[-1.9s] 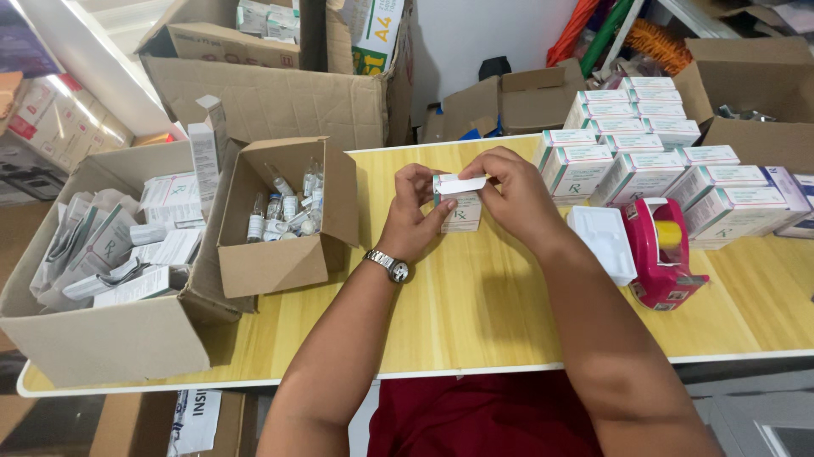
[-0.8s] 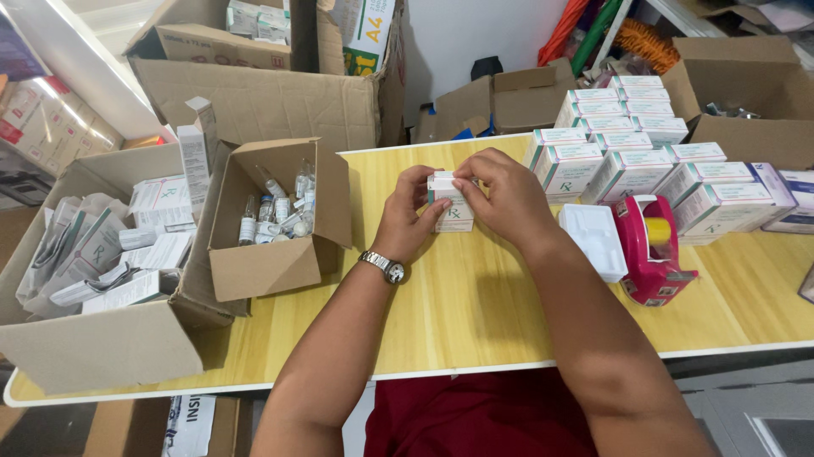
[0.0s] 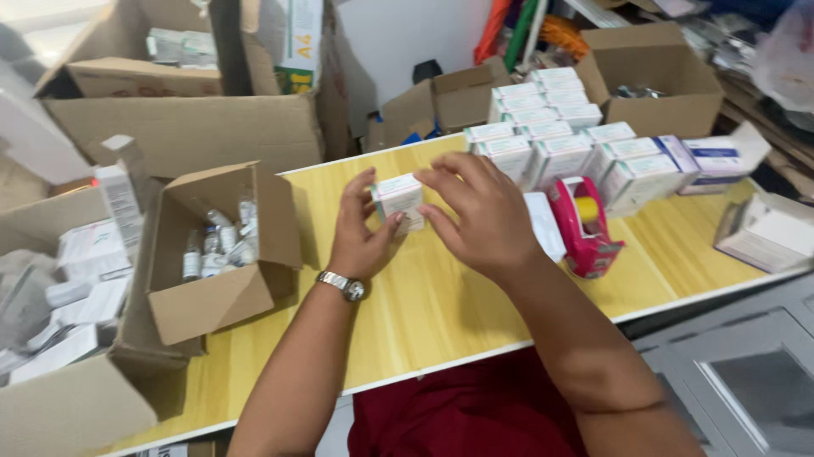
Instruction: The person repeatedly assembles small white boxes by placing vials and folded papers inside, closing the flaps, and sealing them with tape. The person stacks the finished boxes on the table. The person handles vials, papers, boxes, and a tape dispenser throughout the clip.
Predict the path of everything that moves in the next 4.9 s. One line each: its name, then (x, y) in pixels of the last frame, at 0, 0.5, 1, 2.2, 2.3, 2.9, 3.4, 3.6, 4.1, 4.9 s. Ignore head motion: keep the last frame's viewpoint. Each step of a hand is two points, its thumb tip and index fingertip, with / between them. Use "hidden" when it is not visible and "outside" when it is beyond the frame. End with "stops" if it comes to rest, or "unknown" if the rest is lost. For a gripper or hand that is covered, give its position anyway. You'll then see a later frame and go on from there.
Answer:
piece of clear tape: hidden hidden hidden (609, 253) (606, 258) (597, 274) (584, 266) (530, 249) (383, 175) (404, 174)
left hand: (401, 217)/(374, 179) (542, 293)/(539, 218) (591, 277)/(584, 185) (596, 276)/(584, 189) (596, 277)/(584, 190) (592, 276)/(585, 189) (569, 233)/(568, 214) (526, 258)/(521, 236) (373, 175)/(376, 174) (391, 215)/(363, 162)
right hand: (432, 212)/(430, 184) (633, 234)/(620, 246) (608, 234)/(598, 240) (622, 258)/(613, 262) (619, 263)/(610, 265) (601, 278)/(601, 279) (598, 272)/(594, 273) (538, 247)/(535, 250) (395, 161)/(390, 140) (410, 178)/(411, 161)

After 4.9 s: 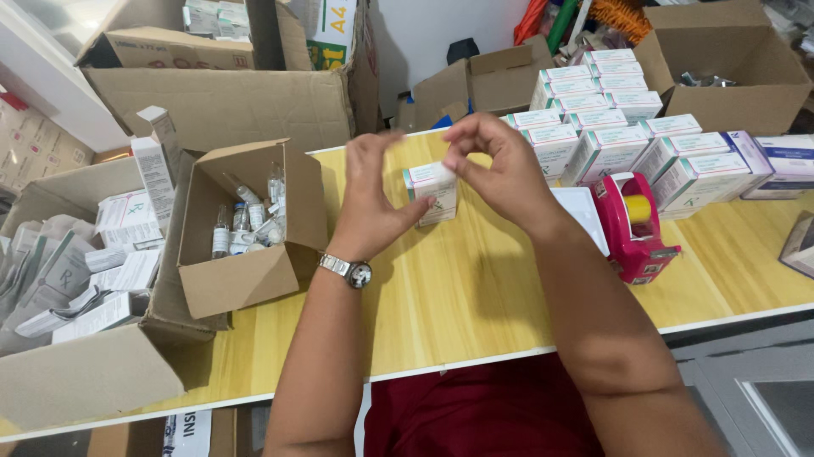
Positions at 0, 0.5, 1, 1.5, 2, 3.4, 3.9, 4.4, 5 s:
white Rx medicine box: (432, 194) (433, 195) (433, 194) (432, 195) (432, 194) (432, 192) (669, 178) (717, 208) (706, 202)
piece of clear tape: (439, 157) (432, 171) (430, 171) (429, 171) (428, 173) hidden hidden hidden hidden
white plastic tray: (581, 220) (581, 220) (581, 220) (581, 220) (581, 220) (581, 220) (581, 220) (581, 220) (556, 220)
left hand: (422, 201)/(396, 143) (419, 203)/(424, 175) (419, 202)/(424, 174) (420, 200)/(425, 172) (435, 192)/(426, 175) (430, 194)/(405, 160) (429, 195)/(418, 166) (434, 194)/(430, 184) (443, 209)/(440, 194)
right hand: (445, 162)/(448, 143) (437, 177)/(436, 150) (435, 177)/(439, 147) (434, 175)/(438, 149) (435, 175)/(440, 152) (434, 174)/(430, 148) (704, 189)/(689, 145) (744, 217)/(734, 174) (567, 256)/(563, 239)

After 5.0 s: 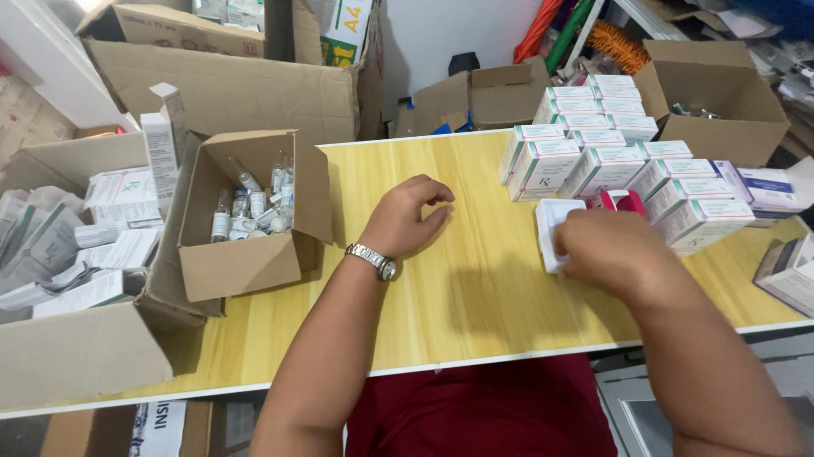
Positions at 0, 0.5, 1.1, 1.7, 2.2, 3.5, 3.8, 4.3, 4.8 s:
white plastic tray: (558, 232) (558, 240) (588, 186) (420, 239) hidden (430, 221) (427, 223) (427, 215) (427, 208)
left hand: (450, 213)/(448, 198) (533, 276)/(526, 247) (529, 268)/(535, 238) (408, 179)/(402, 175) (434, 202)/(431, 181) (413, 186)/(419, 183) (407, 184)/(411, 180) (403, 178)/(411, 184) (417, 185)/(414, 174)
right hand: (567, 268)/(563, 251) (547, 272)/(544, 264) (580, 213)/(586, 212) (427, 279)/(424, 250) (264, 150)/(257, 147) (419, 188)/(421, 183) (410, 198)/(413, 185) (415, 209)/(415, 183) (275, 174)/(269, 167)

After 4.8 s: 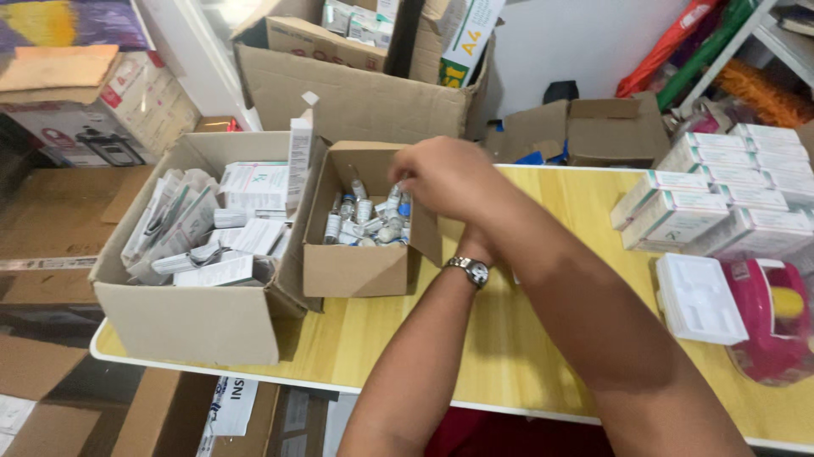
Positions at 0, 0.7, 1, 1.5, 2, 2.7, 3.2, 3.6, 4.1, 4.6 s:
white plastic tray: (536, 240) (537, 230) (536, 259) (539, 249) (540, 249) (539, 252) (539, 252) (538, 250) (539, 237) (540, 225)
blue-capped glass vial: hidden (356, 189) (488, 188) (545, 252) (549, 256) (549, 257) (546, 256) (543, 256) hidden hidden
white Rx medicine box: (299, 155) (299, 155) (299, 155) (299, 155) (299, 155) (299, 155) (299, 155) (299, 155) (299, 155) (285, 142)
left hand: (524, 214)/(522, 202) (535, 232)/(525, 210) (534, 230)/(523, 213) (528, 231)/(517, 222) (529, 232)/(516, 223) (529, 234)/(517, 222) (528, 234)/(517, 223) (528, 233)/(516, 224) (528, 222)/(522, 203) (528, 222)/(513, 195)
right hand: (406, 189)/(401, 181) (361, 200)/(351, 182) (481, 194)/(509, 185) (543, 254)/(567, 257) (557, 275)/(546, 248) (555, 276)/(551, 249) (551, 275)/(548, 245) (551, 263)/(558, 261) (374, 167)/(370, 134) (300, 128)/(301, 127)

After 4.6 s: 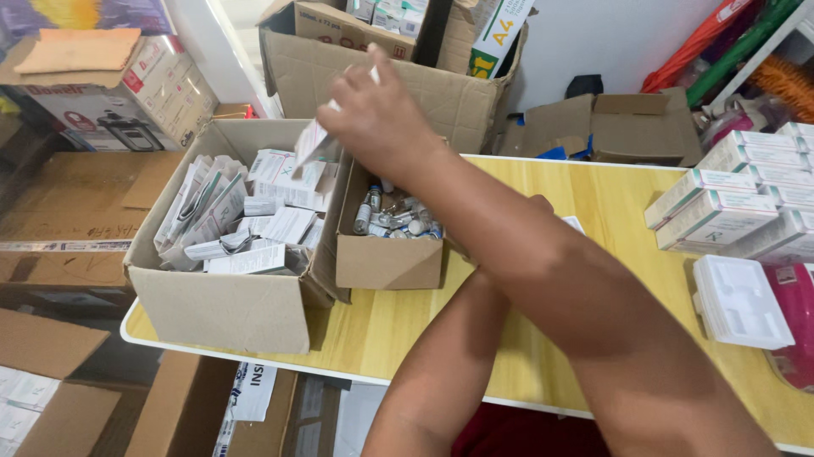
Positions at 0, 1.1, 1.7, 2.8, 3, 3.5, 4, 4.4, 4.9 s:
white plastic tray: (574, 226) (581, 269) stops
white Rx medicine box: (318, 133) (587, 227) (595, 234) (564, 220) (550, 180) (556, 181) (590, 177) (637, 193) (572, 217)
folded paper leaflet: hidden hidden (182, 256) (630, 237) (617, 233) (624, 269) (644, 280) stops
left hand: (560, 222)/(545, 194) (565, 208)/(547, 188) (551, 214)/(541, 195) (555, 206)/(538, 183) (513, 184)/(499, 173) (518, 180)/(508, 172) (548, 186)/(537, 170) (619, 251)/(598, 179) (637, 239)/(594, 182)
right hand: (336, 119)/(337, 119) (349, 218)/(351, 210) (219, 245)/(216, 239) (631, 217)/(623, 197) (617, 243)/(605, 233) (599, 292)/(603, 277) (632, 217)/(679, 192) (677, 205)/(688, 171) (611, 231)/(624, 186)

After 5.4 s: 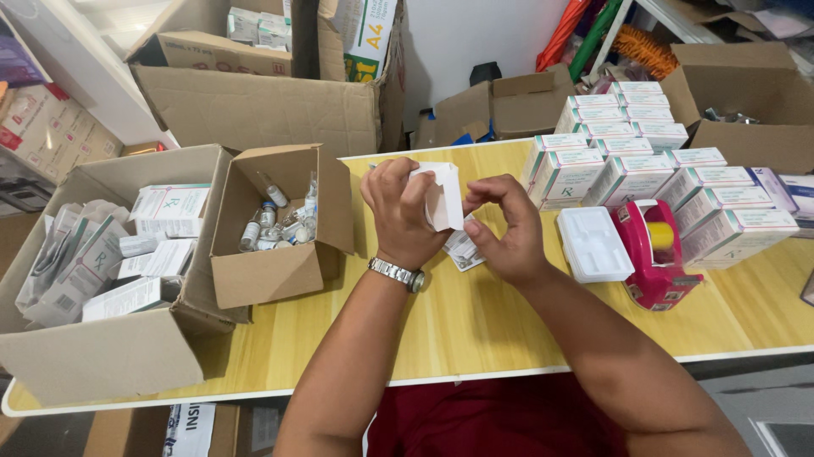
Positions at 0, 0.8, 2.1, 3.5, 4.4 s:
white plastic tray: (464, 248) (464, 248) (464, 248) (461, 237) (557, 160)
white Rx medicine box: (435, 197) (447, 200) (430, 187) (422, 152) (494, 213)
folded paper leaflet: (462, 242) (462, 242) (462, 242) (460, 235) (530, 166)
left hand: (471, 200)/(430, 174) (472, 203)/(444, 170) (452, 199)/(423, 165) (431, 179)/(386, 160) (496, 250)/(467, 207)
right hand: (466, 221)/(473, 183) (466, 226)/(464, 183) (459, 229)/(450, 207) (458, 249)/(483, 197) (516, 169)/(542, 138)

